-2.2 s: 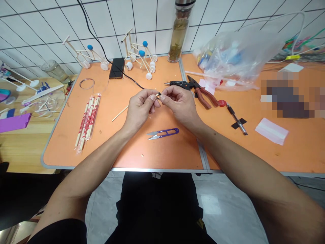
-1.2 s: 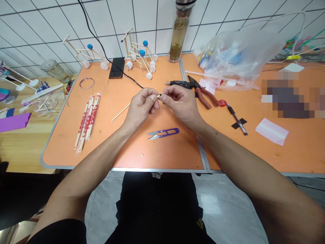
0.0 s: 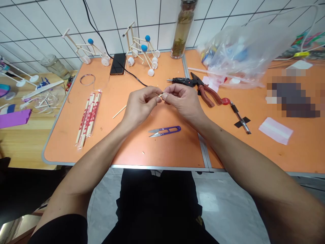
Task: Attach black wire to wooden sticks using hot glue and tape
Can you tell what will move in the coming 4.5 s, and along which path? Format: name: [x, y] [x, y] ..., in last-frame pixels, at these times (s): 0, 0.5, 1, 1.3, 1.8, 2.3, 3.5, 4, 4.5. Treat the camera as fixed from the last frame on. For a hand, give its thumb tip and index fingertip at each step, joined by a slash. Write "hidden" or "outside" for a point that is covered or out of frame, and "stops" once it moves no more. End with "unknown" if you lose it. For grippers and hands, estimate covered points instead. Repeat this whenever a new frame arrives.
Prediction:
left hand: [166, 97]/[162, 96] [157, 91]/[160, 90] [154, 94]/[163, 92] [159, 91]/[161, 90] [155, 92]/[163, 90] [157, 94]/[163, 92] [161, 92]/[163, 91] [162, 91]/[163, 92] [164, 91]/[162, 91]
right hand: [157, 95]/[164, 96] [154, 99]/[161, 93] [157, 90]/[163, 95] [158, 91]/[164, 95] [160, 84]/[164, 95] [157, 91]/[164, 96] [159, 92]/[165, 96] [159, 91]/[166, 96] [161, 89]/[166, 92]

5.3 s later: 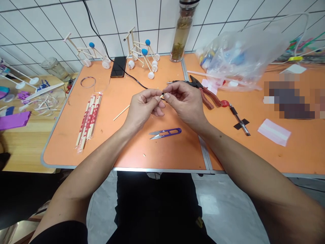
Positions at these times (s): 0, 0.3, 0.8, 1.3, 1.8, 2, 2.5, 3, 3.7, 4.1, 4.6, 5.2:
short wooden stick with black-wrapped tip: [161, 97] [161, 96] [160, 97] [152, 94] [149, 92] [149, 90] [142, 87] [142, 88] stops
black hot glue gun: [185, 82] [185, 82] [185, 82] [185, 82] [184, 84] [186, 77] [162, 71] [150, 76] [156, 78] [159, 77] [160, 77] [162, 77]
left hand: [165, 96]/[162, 95] [167, 94]/[163, 96] [165, 94]/[161, 96] [157, 93]/[154, 95] [153, 90]/[151, 92] [151, 89]/[150, 90] [145, 86]/[144, 87] [144, 87]/[145, 88] stops
right hand: [160, 93]/[164, 94] [160, 94]/[164, 94] [164, 90]/[167, 90] [210, 79]/[203, 80] [186, 95]/[189, 84] [189, 90]/[195, 78] [175, 82]/[180, 85] [170, 88]/[170, 82] [169, 90]/[171, 87] [170, 91]/[172, 86] [170, 90]/[173, 89] [170, 90]/[174, 91]

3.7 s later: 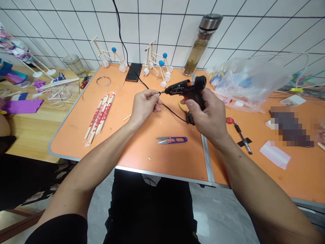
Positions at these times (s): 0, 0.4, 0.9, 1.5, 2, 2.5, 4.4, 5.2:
black hot glue gun: [188, 89] [188, 88] [188, 88] [188, 89] [189, 88] [189, 89] [209, 90] [212, 96]
right hand: [184, 100]/[186, 98] [184, 101]/[186, 97] [185, 100]/[186, 100] [185, 100]/[187, 101] [186, 101]/[187, 101] [185, 101]/[189, 103] [206, 96]/[212, 88] [173, 141]/[178, 141]

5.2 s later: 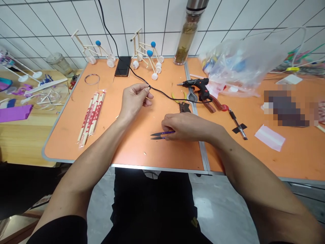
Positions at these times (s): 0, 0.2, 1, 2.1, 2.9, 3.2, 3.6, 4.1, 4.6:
short wooden stick with black-wrapped tip: [149, 89] [149, 89] [161, 101] [162, 104] [161, 105] [161, 104] [160, 104] stops
purple thread snips: [165, 134] [165, 128] [176, 95] [176, 98] stops
left hand: [152, 87]/[150, 88] [153, 87]/[150, 89] [165, 103]/[162, 103] [164, 105]/[163, 106] [165, 105]/[162, 107] [164, 106]/[163, 108] [162, 104]/[161, 106] stops
right hand: [168, 134]/[172, 134] [167, 127]/[172, 130] [177, 96]/[172, 98] [176, 98]/[172, 102] [176, 99]/[171, 101] [176, 99]/[171, 101] [178, 97]/[172, 101] [176, 98]/[170, 99] [175, 98]/[170, 100]

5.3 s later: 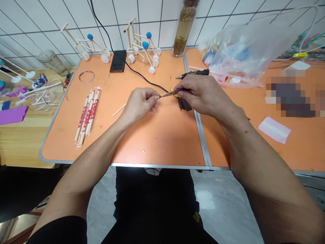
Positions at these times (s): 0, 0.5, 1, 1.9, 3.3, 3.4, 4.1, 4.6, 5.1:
short wooden stick with black-wrapped tip: [157, 98] [158, 98] [156, 95] [154, 90] [159, 91] [158, 92] [156, 100] [153, 106] [157, 98]
purple thread snips: [174, 91] [175, 92] [177, 92] [164, 109] stops
left hand: [158, 99]/[159, 101] [158, 99]/[160, 101] [162, 94]/[158, 97] [164, 84]/[154, 93] [160, 86]/[155, 85] [161, 86]/[154, 86] [153, 97]/[154, 88] [148, 107]/[153, 93] [152, 91]/[150, 91]
right hand: [174, 93]/[169, 94] [174, 92]/[169, 95] [177, 91]/[171, 94] [164, 110]/[163, 111] [156, 94]/[163, 100] [156, 95]/[162, 100] [158, 102]/[157, 105] [159, 105]/[154, 110] [162, 99]/[161, 103]

